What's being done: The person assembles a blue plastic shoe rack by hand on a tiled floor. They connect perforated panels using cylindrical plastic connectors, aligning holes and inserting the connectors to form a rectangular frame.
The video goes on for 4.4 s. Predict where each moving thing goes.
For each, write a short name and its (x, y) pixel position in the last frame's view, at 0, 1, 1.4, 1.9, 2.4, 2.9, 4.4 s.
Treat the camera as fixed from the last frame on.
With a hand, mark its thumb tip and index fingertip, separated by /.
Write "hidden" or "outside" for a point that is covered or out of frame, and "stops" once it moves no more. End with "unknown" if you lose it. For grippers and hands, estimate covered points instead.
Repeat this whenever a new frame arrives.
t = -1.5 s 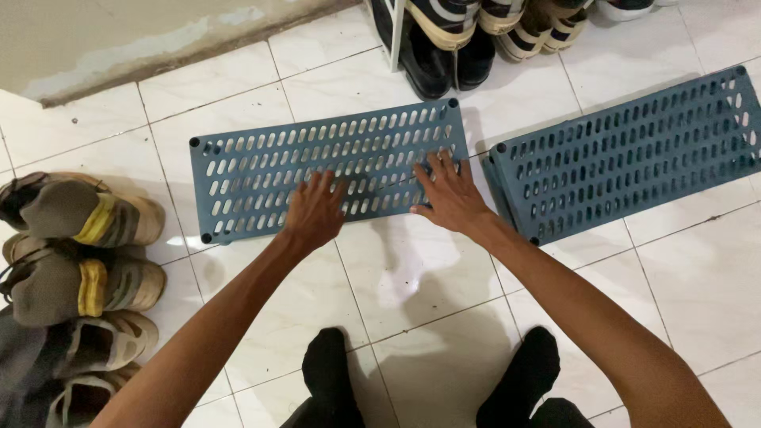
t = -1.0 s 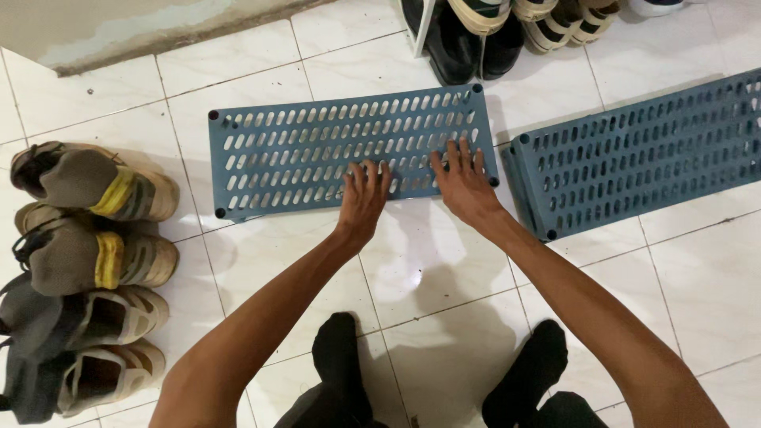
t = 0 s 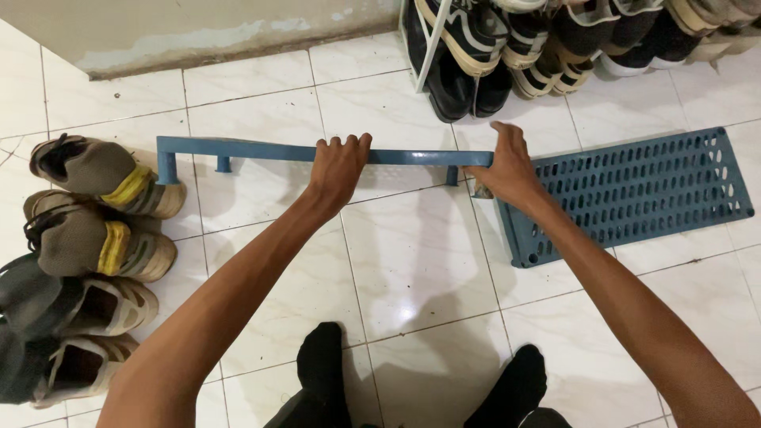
blue perforated shelf panel with legs: (327, 155) (326, 177) stops
left hand: (340, 169)/(356, 149) (459, 168)/(480, 143) (459, 165)/(477, 145) (457, 163)/(476, 140) (458, 162)/(480, 135) (450, 162)/(476, 133) (454, 157)/(474, 134)
right hand: (459, 165)/(493, 117) (469, 166)/(478, 182) (475, 172)/(487, 180) (471, 161)/(477, 176) (473, 158)/(472, 174) (472, 162)/(473, 177) (468, 162)/(478, 171)

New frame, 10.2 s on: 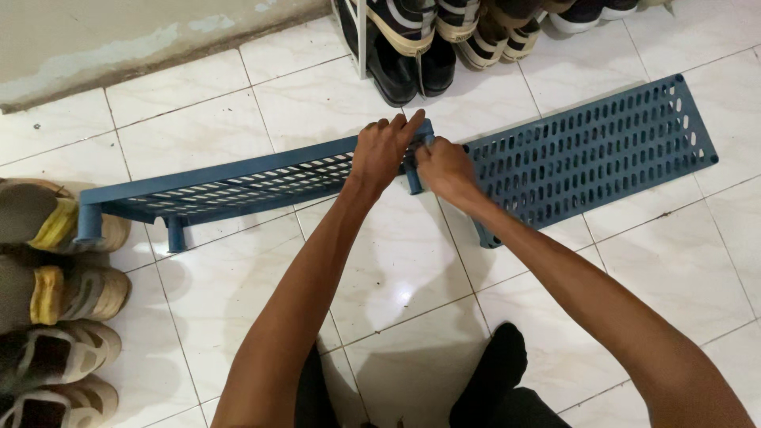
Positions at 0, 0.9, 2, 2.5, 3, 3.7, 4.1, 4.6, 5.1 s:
right hand: (420, 146)/(431, 156) (420, 145)/(429, 157) (418, 136)/(416, 158) (417, 146)/(433, 150) (417, 135)/(413, 151) (420, 134)/(418, 158) (417, 141)/(433, 147) (417, 146)/(425, 160) (421, 130)/(414, 154)

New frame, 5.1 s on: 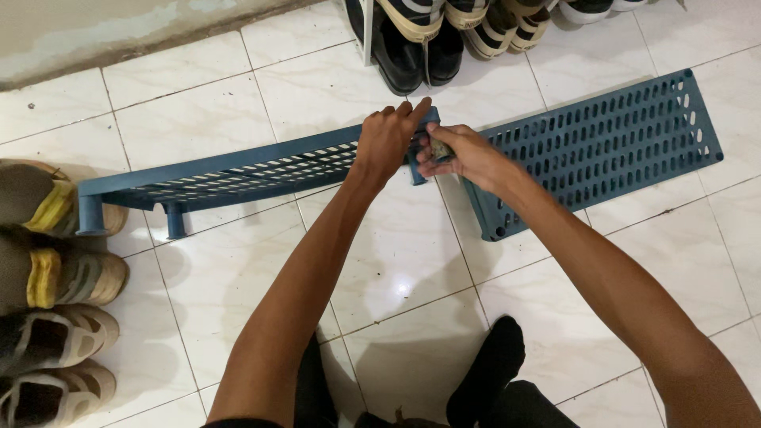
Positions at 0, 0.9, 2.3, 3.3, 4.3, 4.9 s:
small grey-tan cylindrical connector: (439, 149) (434, 138) (431, 136) hidden (539, 148) (527, 156)
left hand: (402, 134)/(424, 99) (404, 128)/(423, 97) (399, 131)/(420, 99) (387, 122)/(414, 93) (398, 116)/(408, 105) (337, 147)/(331, 136)
right hand: (430, 122)/(422, 146) (426, 129)/(431, 152) (422, 136)/(429, 146) (481, 181)/(492, 164) (480, 134)/(488, 130) (421, 127)/(426, 109)

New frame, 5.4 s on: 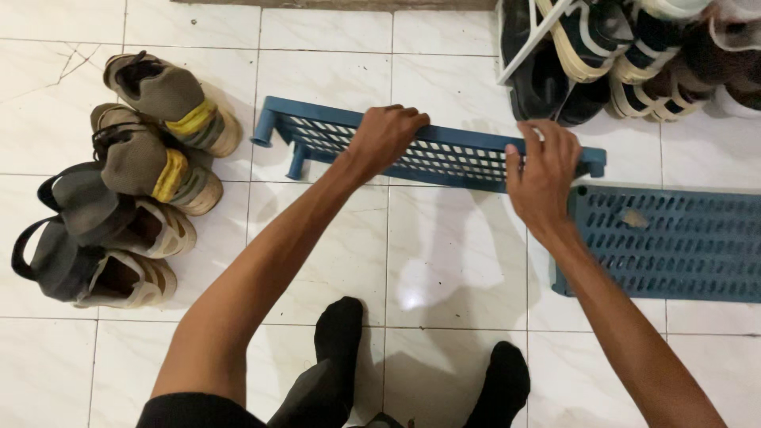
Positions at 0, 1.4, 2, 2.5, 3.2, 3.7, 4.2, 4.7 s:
blue perforated shelf panel with legs: (430, 150) (397, 100) (394, 110) (401, 106) (401, 108) (397, 103) (401, 99) (406, 101)
left hand: (412, 129)/(423, 123) (292, 104)/(288, 92) (287, 107)/(296, 100) (289, 111)/(299, 103) (290, 109)/(300, 102) (287, 105)/(295, 100) stops
right hand: (511, 149)/(521, 128) (334, 121)/(340, 105) (272, 120)/(263, 138) (266, 128)/(268, 143) (277, 124)/(268, 135) (270, 119)/(261, 128) (273, 121)/(261, 131) (273, 126)/(274, 138)

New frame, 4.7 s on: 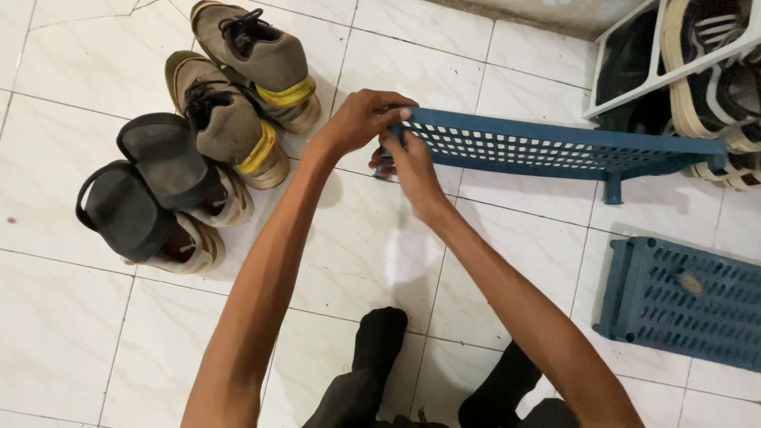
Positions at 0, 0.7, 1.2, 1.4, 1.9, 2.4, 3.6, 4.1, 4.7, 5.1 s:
left hand: (406, 113)/(412, 105) (408, 114)/(412, 106) (409, 117)/(414, 108) (407, 115)/(411, 110) (408, 116)/(413, 112) (407, 116)/(412, 111) (409, 117)/(412, 113) (410, 114)/(413, 109) (401, 102)/(402, 95) (403, 124)/(379, 106)
right hand: (384, 131)/(377, 142) (392, 132)/(380, 135) (384, 137)/(382, 140) (397, 129)/(379, 137) (386, 133)/(382, 144) (384, 143)/(380, 149) (394, 135)/(382, 140) (387, 136)/(382, 150) (383, 138)/(391, 161) (413, 109)/(420, 78)

